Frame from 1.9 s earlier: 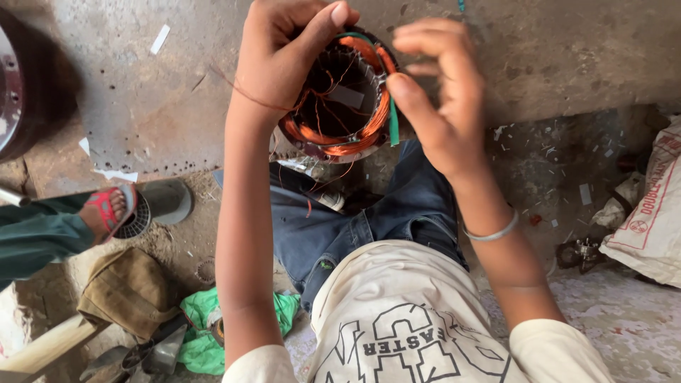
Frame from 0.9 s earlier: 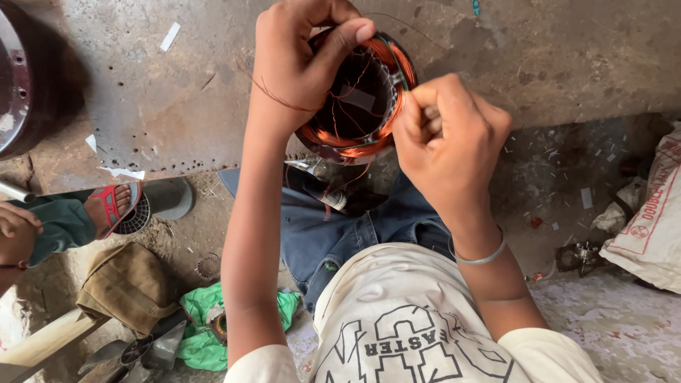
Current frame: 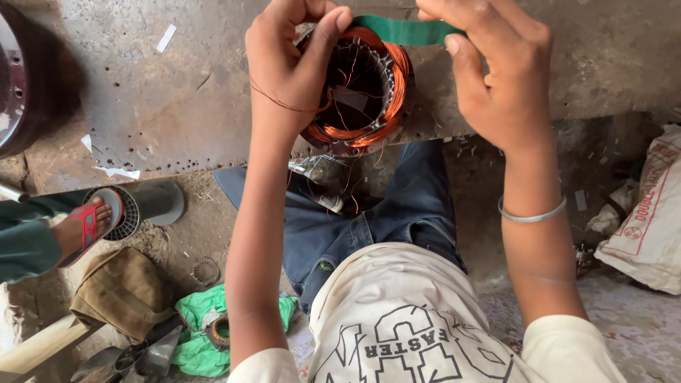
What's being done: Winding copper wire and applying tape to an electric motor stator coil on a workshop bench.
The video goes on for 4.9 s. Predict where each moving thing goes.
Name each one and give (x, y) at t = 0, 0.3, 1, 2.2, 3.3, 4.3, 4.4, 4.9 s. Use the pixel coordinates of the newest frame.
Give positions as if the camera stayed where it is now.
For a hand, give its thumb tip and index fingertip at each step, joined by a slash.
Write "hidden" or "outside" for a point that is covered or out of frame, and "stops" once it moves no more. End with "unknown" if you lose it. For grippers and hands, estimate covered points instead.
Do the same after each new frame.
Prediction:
green insulating tape strip: (396, 31) (385, 31) (185, 164) (431, 222) (425, 43) (456, 95) (429, 81) (464, 156)
left hand: (346, 6)/(334, 15) outside/(335, 20) (109, 137)/(134, 136) (351, 209)/(348, 207) (362, 38)/(380, 26) (364, 41)/(377, 25) (363, 37)/(376, 24) (373, 48)/(385, 35)
right hand: (469, 24)/(439, 22) (429, 37)/(432, 28) outside/(440, 7) (497, 138)/(477, 139) (436, 44)/(435, 32) (384, 40)/(397, 41) (393, 51)/(402, 52) (555, 224)/(534, 194)

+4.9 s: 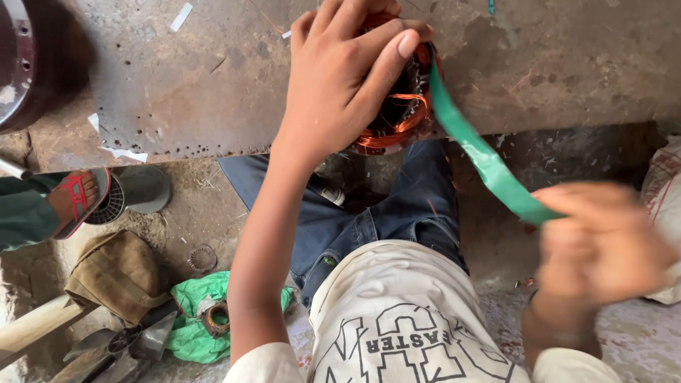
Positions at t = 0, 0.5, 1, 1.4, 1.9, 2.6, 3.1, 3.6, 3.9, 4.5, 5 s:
motor stator with copper windings: (378, 85) (378, 86) (381, 84) (377, 84) (379, 84) (380, 91) (378, 82) (375, 90) (372, 96) (369, 93) (365, 91)
green insulating tape strip: (484, 160) (484, 108) (471, 117) (472, 118) (454, 121) (438, 161) (433, 161) (433, 161) (443, 141) (465, 98) (465, 127)
left hand: (407, 43)/(418, 31) (398, 43)/(418, 29) (425, 74)/(410, 69) (414, 70)/(410, 69) (428, 87)/outside (419, 123)/(419, 5) (390, 22)/(403, 11) (385, 6)/(390, 5) (408, 18)/(403, 25) (407, 27)/(396, 36) (398, 23)/(395, 34)
right hand: (576, 233)/(553, 202) (459, 61)/(448, 56) (452, 74)/(453, 67) (447, 73)/(448, 67) (454, 36)/(438, 1) (433, 56)/(402, 40) (399, 143)/(444, 49) (478, 49)/(474, 41) (444, 69)/(446, 54) (422, 45)/(419, 39) (419, 42)/(415, 46)

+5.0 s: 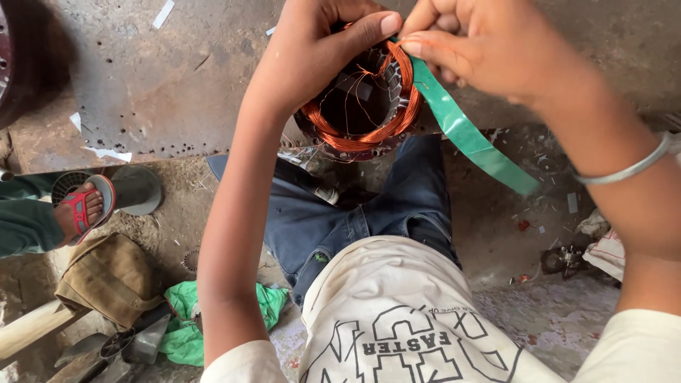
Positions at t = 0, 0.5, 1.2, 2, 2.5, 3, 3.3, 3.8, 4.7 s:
motor stator with copper windings: (358, 91) (359, 92) (362, 95) (360, 94) (360, 96) (357, 96) (357, 95) (360, 93) (375, 92)
green insulating tape strip: (458, 126) (454, 111) (460, 119) (461, 78) (469, 69) (420, 69) (462, 131) (400, 164) (398, 161)
left hand: (389, 24)/(387, 35) (393, 21)/(385, 34) (393, 23)/(386, 37) (391, 23)/(383, 42) (392, 27)/(384, 41) (386, 24)/(378, 39) (386, 25)/(380, 37) (393, 25)/(386, 31) (399, 105)/(389, 65)
right hand: (410, 43)/(407, 47) (434, 66)/(416, 45) (432, 82)/(431, 64) (439, 82)/(441, 76) (452, 107)/(460, 106) (412, 47)/(410, 41) (401, 44)/(408, 48) (420, 50)/(423, 69) (422, 46)/(418, 66)

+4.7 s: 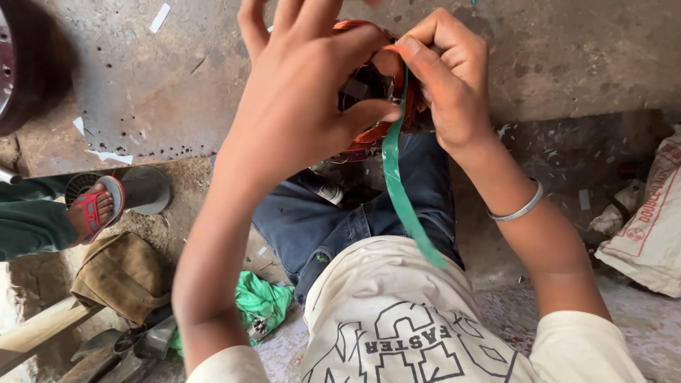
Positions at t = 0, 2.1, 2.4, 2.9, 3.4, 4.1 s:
motor stator with copper windings: (364, 90) (347, 96) stops
green insulating tape strip: (392, 160) (471, 119) (466, 109) (388, 128) (378, 131) (384, 125)
left hand: (386, 103)/(374, 62) (374, 22)/(366, 17) (378, 12)/(353, 35) (376, 15)/(360, 31) (373, 21)/(366, 40) (376, 18)/(369, 31)
right hand: (410, 41)/(409, 62) (424, 54)/(411, 44) (390, 38)/(393, 32) (395, 37)/(401, 60) (394, 81)/(397, 42) (424, 48)/(392, 9)

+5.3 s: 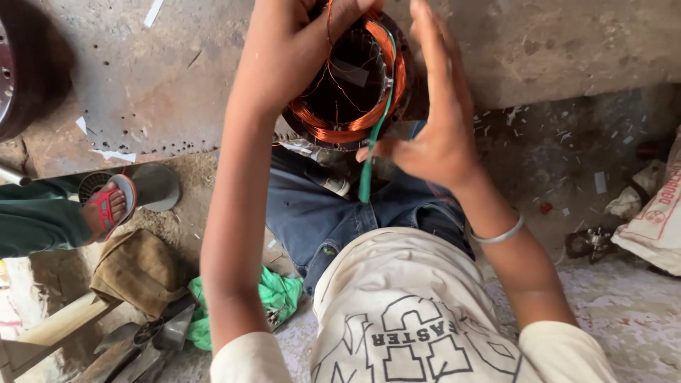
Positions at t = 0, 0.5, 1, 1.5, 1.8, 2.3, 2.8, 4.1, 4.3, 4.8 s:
motor stator with copper windings: (345, 81) (336, 72) (333, 77) (330, 76) (328, 90) (324, 86) stops
green insulating tape strip: (385, 110) (381, 20) (393, 37) (379, 74) (369, 59) (347, 34) stops
left hand: outside outside outside outside (367, 5)/(339, 27) (227, 53)/(272, 33) (318, 45)/(310, 41) (299, 90)/(275, 54) (294, 98)/(265, 58) (309, 114)/(338, 38)
right hand: (354, 155)/(428, 11) (420, 8)/outside outside (366, 5)/(378, 38) (381, 53)/(376, 52) (382, 102)/(379, 98) (350, 123)/(358, 78) (379, 91)/(375, 97) (343, 20)/(308, 39) (358, 92)/(335, 65)

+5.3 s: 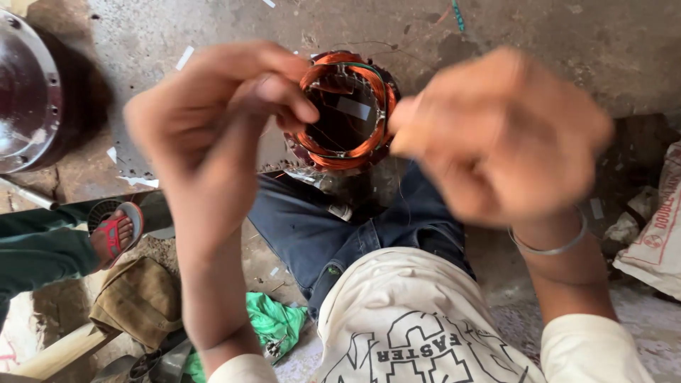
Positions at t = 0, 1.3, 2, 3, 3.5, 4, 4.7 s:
motor stator with copper windings: (340, 112) (360, 97) (363, 90) stops
green insulating tape strip: (380, 82) (321, 120) (320, 112) stops
left hand: (271, 79)/(291, 65) (364, 161)/(356, 149) (377, 182)/(362, 171) (404, 213)/(411, 224) (388, 178)/(375, 159) (401, 224)/(411, 209) (392, 192)/(405, 207)
right hand: (397, 139)/(401, 127) (415, 53)/(413, 38) (406, 184)/(401, 171) (403, 167)/(397, 159) (411, 150)/(406, 147) (425, 157)/(401, 165) (436, 204)/(419, 198)

